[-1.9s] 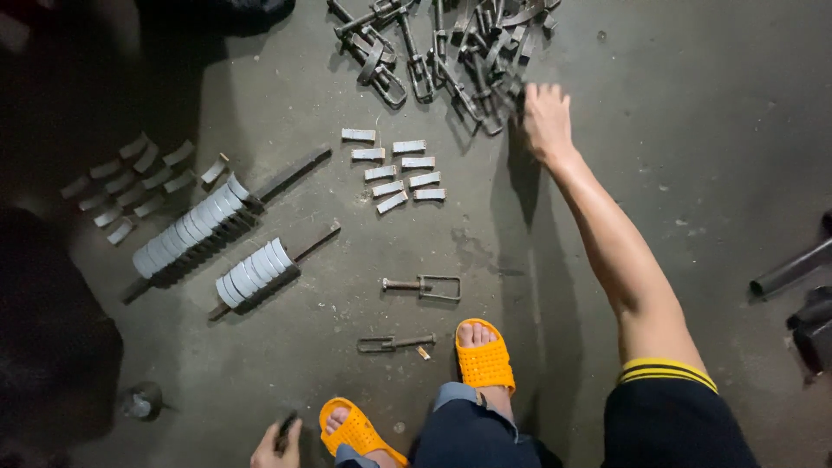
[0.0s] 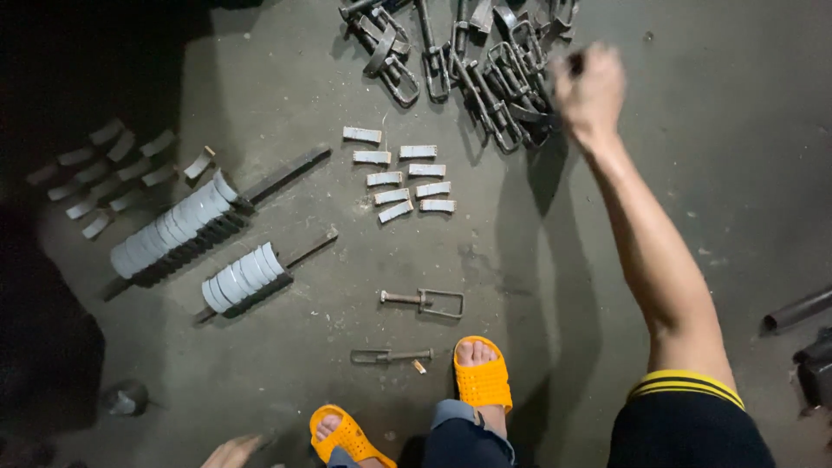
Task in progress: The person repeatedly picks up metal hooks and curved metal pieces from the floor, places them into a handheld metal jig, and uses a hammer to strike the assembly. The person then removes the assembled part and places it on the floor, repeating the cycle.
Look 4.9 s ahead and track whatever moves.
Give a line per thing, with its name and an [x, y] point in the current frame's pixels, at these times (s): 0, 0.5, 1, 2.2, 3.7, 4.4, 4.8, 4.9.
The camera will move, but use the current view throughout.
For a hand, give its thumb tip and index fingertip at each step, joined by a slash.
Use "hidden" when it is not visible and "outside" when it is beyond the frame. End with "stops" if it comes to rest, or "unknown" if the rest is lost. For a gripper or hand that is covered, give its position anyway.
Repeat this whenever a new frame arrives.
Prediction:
dark curved brake shoe: hidden [231, 442] [286, 448] [256, 438] [180, 444] [239, 390] [294, 414] [291, 417]
steel bolt clamp with loop: hidden [563, 48] [536, 78] [262, 399] [178, 393] [246, 379] [307, 400] [304, 404]
long curved gray lining: [272, 260] [272, 260] [272, 260] [272, 260] [274, 333] [273, 334] [310, 394] [309, 397]
left hand: [283, 461]/[274, 434] [249, 449]/[250, 428] [302, 446]/[303, 435] [267, 430]/[272, 429] [183, 436]/[168, 424] [222, 388]/[227, 374] [289, 409]/[292, 404] [285, 411]/[292, 403]
right hand: [555, 53]/[569, 69] [577, 59]/[584, 46] [547, 91]/[540, 88] [267, 333]/[263, 311] [168, 452]/[169, 420] outside/[91, 445] [376, 253]/[347, 229] [370, 242]/[343, 223]

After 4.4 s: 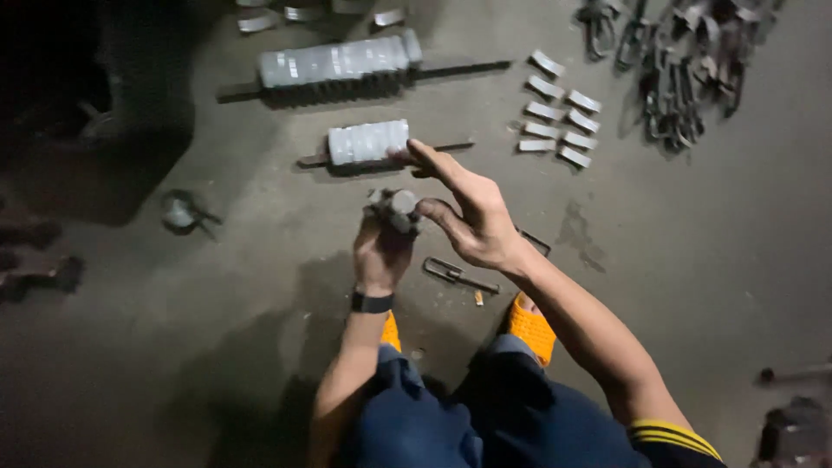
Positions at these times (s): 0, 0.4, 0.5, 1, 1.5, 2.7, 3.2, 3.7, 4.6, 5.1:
dark curved brake shoe: [389, 218] [379, 281] [380, 281] [365, 232] [364, 241] [340, 280] [352, 262] [398, 247] [381, 258] [374, 219]
steel bolt clamp with loop: [400, 211] [396, 274] [396, 275] [392, 202] [414, 207] [435, 267] [440, 246] [389, 217] [363, 237] [375, 196]
long curved gray lining: [386, 203] [382, 277] [383, 279] [388, 210] [408, 186] [417, 210] [416, 200] hidden hidden hidden
short curved gray lining: [541, 130] [541, 130] [538, 130] [498, 161] [434, 222] [405, 233] [407, 221] [392, 238] [374, 259] [381, 236]
curved steel strip: hidden hidden hidden hidden hidden hidden hidden hidden [698, 153] [648, 123]
left hand: [376, 209]/[384, 199] [375, 276]/[383, 271] [375, 275]/[387, 269] [350, 227]/[363, 200] [354, 242]/[368, 200] [362, 288]/[351, 276] [366, 262]/[374, 264] [395, 226]/[407, 239] [361, 242]/[368, 239] [357, 207]/[362, 212]
right hand: [415, 200]/[411, 142] [535, 164]/[540, 124] [529, 154]/[527, 122] [499, 175]/[529, 199] [412, 276]/[425, 263] [393, 282]/[412, 283] [408, 268]/[429, 270] [352, 250]/[343, 207] [688, 163]/[692, 140] [637, 134]/[647, 128]

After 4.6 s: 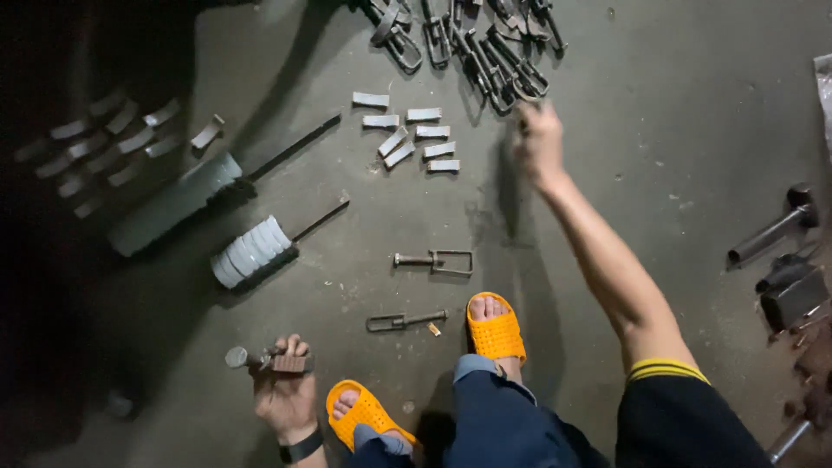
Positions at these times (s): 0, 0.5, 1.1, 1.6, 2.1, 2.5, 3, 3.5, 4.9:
dark curved brake shoe: [286, 368] [246, 349] [189, 417] [201, 427] [181, 437] [193, 431] [173, 439] [211, 379] [330, 295]
steel bolt clamp with loop: [257, 360] [236, 328] [154, 378] [124, 436] [170, 452] [185, 454] [238, 387] [274, 350] [369, 290]
long curved gray lining: hidden hidden [180, 419] [203, 420] hidden hidden hidden hidden [330, 288]
short curved gray lining: [291, 364] [253, 380] [177, 411] hidden hidden hidden hidden hidden hidden
curved steel strip: [524, 114] [441, 133] [185, 424] [201, 414] [162, 425] [180, 422] [181, 431] [217, 371] [337, 303]
left hand: [257, 366]/[264, 359] [226, 346]/[228, 352] [159, 418]/[155, 403] [165, 415]/[173, 410] [171, 426]/[153, 422] [179, 422]/[176, 412] [185, 444]/[183, 411] [231, 374]/[219, 360] [346, 312]/[329, 294]
right hand: [522, 127]/[512, 106] [439, 146]/[442, 137] [192, 453]/[193, 429] outside outside/[136, 461] outside [263, 345]/[295, 348] [303, 339]/[309, 329] [379, 293]/[377, 284]

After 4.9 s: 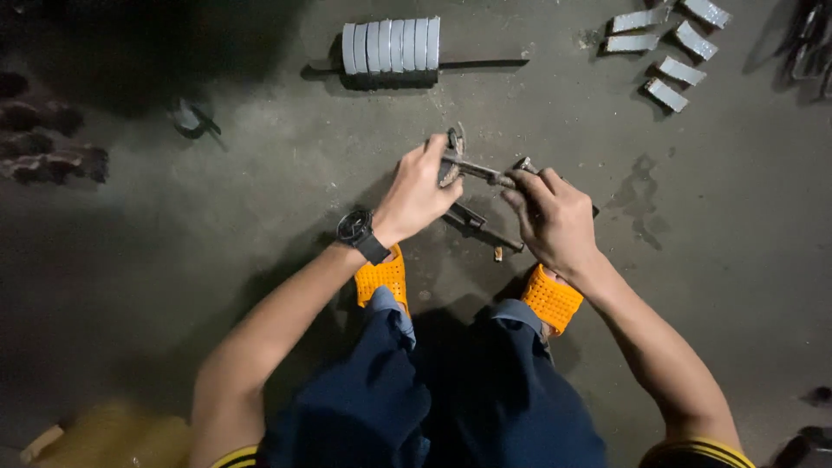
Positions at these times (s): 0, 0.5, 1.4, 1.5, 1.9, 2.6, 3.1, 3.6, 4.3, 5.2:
wide U-frame bolt clamp: [526, 168] [526, 168] [571, 222] [557, 242] [533, 273] [605, 291] [519, 245] [499, 241] [558, 242] [506, 257]
dark curved brake shoe: [451, 153] [468, 154] [434, 211] [448, 218] [456, 241] [461, 245] [458, 243] [438, 173] [423, 202] [415, 227]
steel bolt clamp with loop: [497, 177] [493, 193] [381, 235] [391, 237] [397, 255] [405, 257] [404, 254] [460, 229] [418, 216] [378, 174]
long curved gray lining: [456, 146] [474, 150] [420, 212] [437, 218] [445, 240] [451, 246] [449, 247] [439, 188] hidden [415, 208]
short curved gray lining: hidden hidden [416, 209] [433, 216] [441, 236] [447, 243] [445, 246] [439, 193] hidden [416, 202]
curved steel strip: [452, 166] [466, 163] [414, 214] [431, 223] [439, 245] [444, 250] [443, 254] [439, 197] hidden [412, 199]
left hand: [454, 182]/[451, 151] [454, 186]/[469, 141] [408, 202]/[421, 188] [437, 233]/[440, 200] [433, 220]/[463, 212] [447, 224]/[468, 219] [434, 251]/[474, 218] [442, 197]/[415, 142] [436, 208]/[436, 200] [403, 206]/[445, 218]
right hand: [508, 188]/[511, 177] [501, 204]/[508, 232] [545, 248]/[549, 238] [564, 245]/[543, 219] [537, 262]/[517, 238] [567, 284]/[578, 269] [527, 253]/[508, 228] [458, 245]/[465, 253] [541, 217]/[537, 242] [507, 241]/[494, 219]

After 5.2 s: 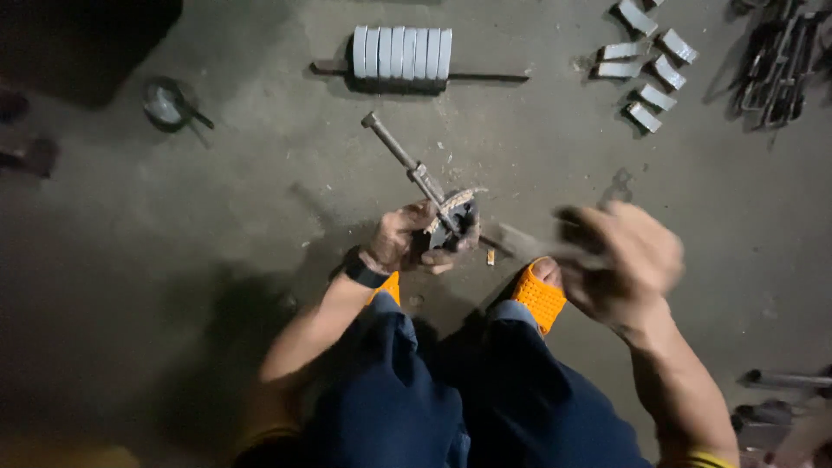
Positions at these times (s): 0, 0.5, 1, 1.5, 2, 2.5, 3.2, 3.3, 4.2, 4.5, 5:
wide U-frame bolt clamp: [559, 254] [575, 180] [552, 196] stops
narrow U-frame bolt clamp: [491, 243] [491, 243] [462, 215] [502, 279] [483, 273] [463, 229] [477, 217] [481, 214] [442, 216] [437, 213] [452, 220]
dark curved brake shoe: [452, 226] [431, 205] [347, 216] [460, 204] [471, 199] [467, 148] [428, 151] [416, 156] [96, 71] outside hidden
steel bolt clamp with loop: [416, 173] [396, 184] [357, 238] [468, 234] [481, 225] [478, 161] [450, 194] [452, 195] [93, 119] outside hidden
long curved gray lining: [452, 208] [437, 191] hidden hidden hidden hidden hidden [415, 168] hidden hidden hidden
short curved gray lining: [454, 202] [438, 187] hidden hidden hidden hidden hidden [419, 172] hidden hidden hidden
curved steel strip: [450, 199] [434, 191] [348, 210] hidden hidden hidden hidden [422, 174] hidden hidden hidden
left hand: [441, 205]/[482, 218] [441, 210]/[450, 237] [379, 205]/[354, 202] [447, 218]/[465, 212] [473, 218]/[480, 199] [482, 162]/[465, 136] [412, 187]/[409, 121] [411, 206]/[370, 131] [105, 122]/[100, 115] outside outside
right hand: [557, 238]/[550, 217] [572, 182]/[574, 177] [471, 226]/[476, 213] [509, 311]/[472, 274] [471, 298]/[485, 289] [463, 171]/[481, 185] [457, 212]/[463, 206] [461, 208]/[465, 223] [434, 238]/[426, 202] [437, 230]/[441, 195] [469, 236]/[477, 213]

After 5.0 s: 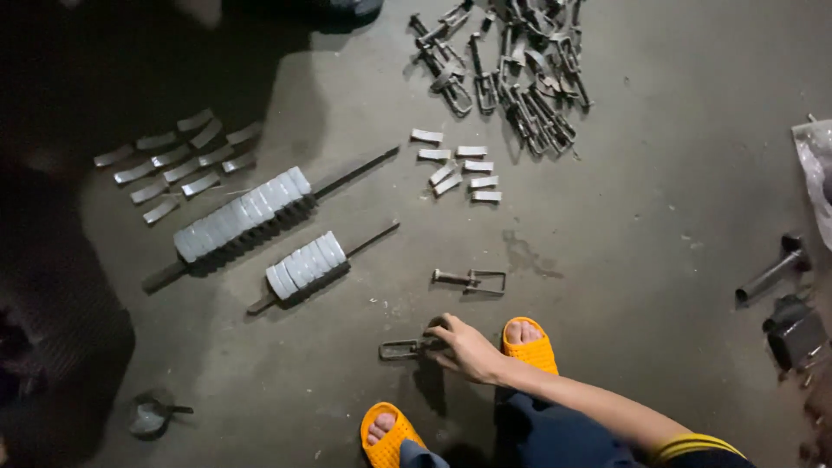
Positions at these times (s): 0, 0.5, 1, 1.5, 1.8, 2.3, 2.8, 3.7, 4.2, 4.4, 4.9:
dark curved brake shoe: hidden [172, 437] [391, 375] [391, 388] [399, 390] [389, 402] [399, 375] [388, 400] outside [267, 467] [299, 390]
steel bolt clamp with loop: hidden hidden hidden hidden hidden [517, 79] [559, 94] [392, 360] [266, 447] [261, 429] [276, 347]
long curved gray lining: [334, 248] [334, 248] [334, 248] [334, 248] [334, 248] [334, 248] [334, 248] [334, 248] [334, 248] [343, 248] [364, 343]
left hand: [22, 335]/[30, 319] [182, 426]/[184, 420] [382, 370]/[386, 368] [398, 384]/[403, 383] [412, 383]/[411, 379] [402, 396]/[400, 397] [412, 367]/[412, 361] [395, 387]/[400, 379] outside [274, 454]/[271, 453] [312, 396]/[278, 343]
right hand: [430, 354]/[424, 333] [484, 287]/[477, 280] [591, 107]/[590, 109] [557, 136]/[549, 138] [577, 141]/[570, 143] [520, 55]/[525, 64] [555, 113]/[559, 96] [386, 361]/[370, 336] [350, 275]/[357, 262] [357, 267]/[364, 267] [391, 384]/[401, 374]

